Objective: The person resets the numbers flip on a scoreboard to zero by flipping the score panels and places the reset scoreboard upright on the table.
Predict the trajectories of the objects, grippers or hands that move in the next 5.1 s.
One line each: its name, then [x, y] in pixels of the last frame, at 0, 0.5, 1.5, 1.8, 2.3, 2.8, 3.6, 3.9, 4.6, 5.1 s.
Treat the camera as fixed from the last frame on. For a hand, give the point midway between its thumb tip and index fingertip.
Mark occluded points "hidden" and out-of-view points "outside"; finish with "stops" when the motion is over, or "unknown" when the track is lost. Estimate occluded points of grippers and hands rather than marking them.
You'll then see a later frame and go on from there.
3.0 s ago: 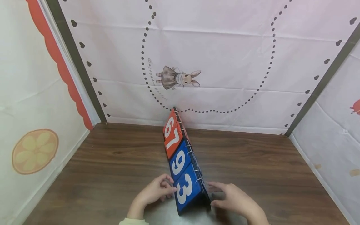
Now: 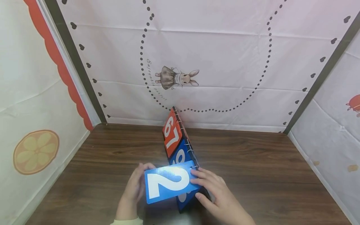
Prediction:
left hand: [145, 168] [155, 179] [167, 181] [168, 183] [168, 183] [167, 181] [174, 177] [181, 178] [170, 169] [146, 165]
right hand: [185, 186] [197, 176] [195, 184] [195, 185] [202, 186] [224, 166] [212, 173] [210, 168] [191, 179] [186, 184]

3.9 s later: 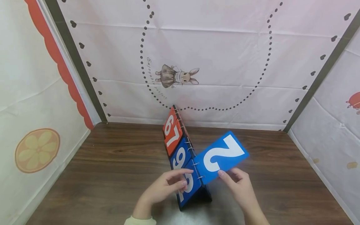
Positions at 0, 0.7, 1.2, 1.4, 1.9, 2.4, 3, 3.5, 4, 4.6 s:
left hand: [181, 176] [171, 168] [147, 163] [156, 170] [165, 178] [168, 178] [171, 179] [172, 179] [170, 182] [170, 183]
right hand: [211, 166] [192, 177] [186, 182] [187, 181] [198, 171] [195, 176] [195, 185] [196, 188] [197, 187] [204, 185]

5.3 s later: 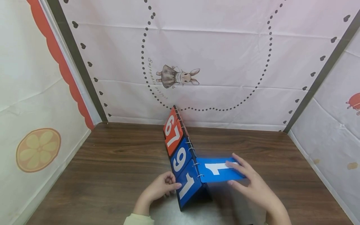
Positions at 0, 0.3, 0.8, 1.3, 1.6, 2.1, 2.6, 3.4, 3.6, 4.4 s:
left hand: [171, 183] [171, 182] [175, 175] [183, 175] [184, 176] [185, 176] [185, 176] [185, 176] [184, 177] [166, 168]
right hand: [219, 170] [229, 160] [225, 164] [217, 165] [213, 165] [206, 170] [197, 173] [193, 173] [191, 174] [188, 178]

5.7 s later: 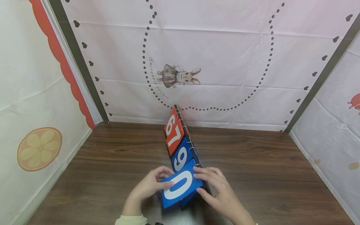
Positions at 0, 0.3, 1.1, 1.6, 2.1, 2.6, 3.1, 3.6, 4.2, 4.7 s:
flip scoreboard with red and blue number cards: [185, 159] [185, 159] [185, 160] [186, 160] [187, 163] [188, 170] stops
left hand: [167, 176] [171, 177] [175, 178] [175, 179] [175, 184] [173, 192] [173, 191] [173, 191] [171, 190] [169, 189]
right hand: [187, 181] [187, 181] [195, 171] [192, 165] [192, 172] [194, 179] [205, 169] [198, 174] stops

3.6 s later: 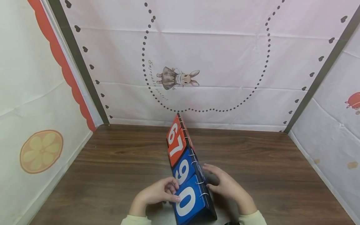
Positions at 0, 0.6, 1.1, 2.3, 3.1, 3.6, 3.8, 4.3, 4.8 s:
left hand: [172, 192] [171, 191] [169, 190] [168, 188] [181, 167] [182, 168] unknown
right hand: [197, 175] [195, 176] [195, 176] [205, 173] [221, 158] [220, 156] [215, 165] [206, 159] [203, 155]

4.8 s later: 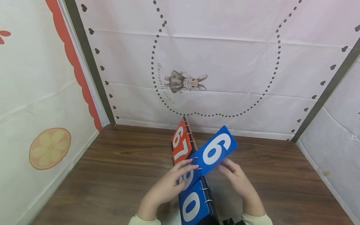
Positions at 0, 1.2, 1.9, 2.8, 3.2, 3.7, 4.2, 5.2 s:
left hand: [187, 172] [187, 172] [186, 173] [177, 172] unknown
right hand: [208, 160] [198, 165] [196, 168] stops

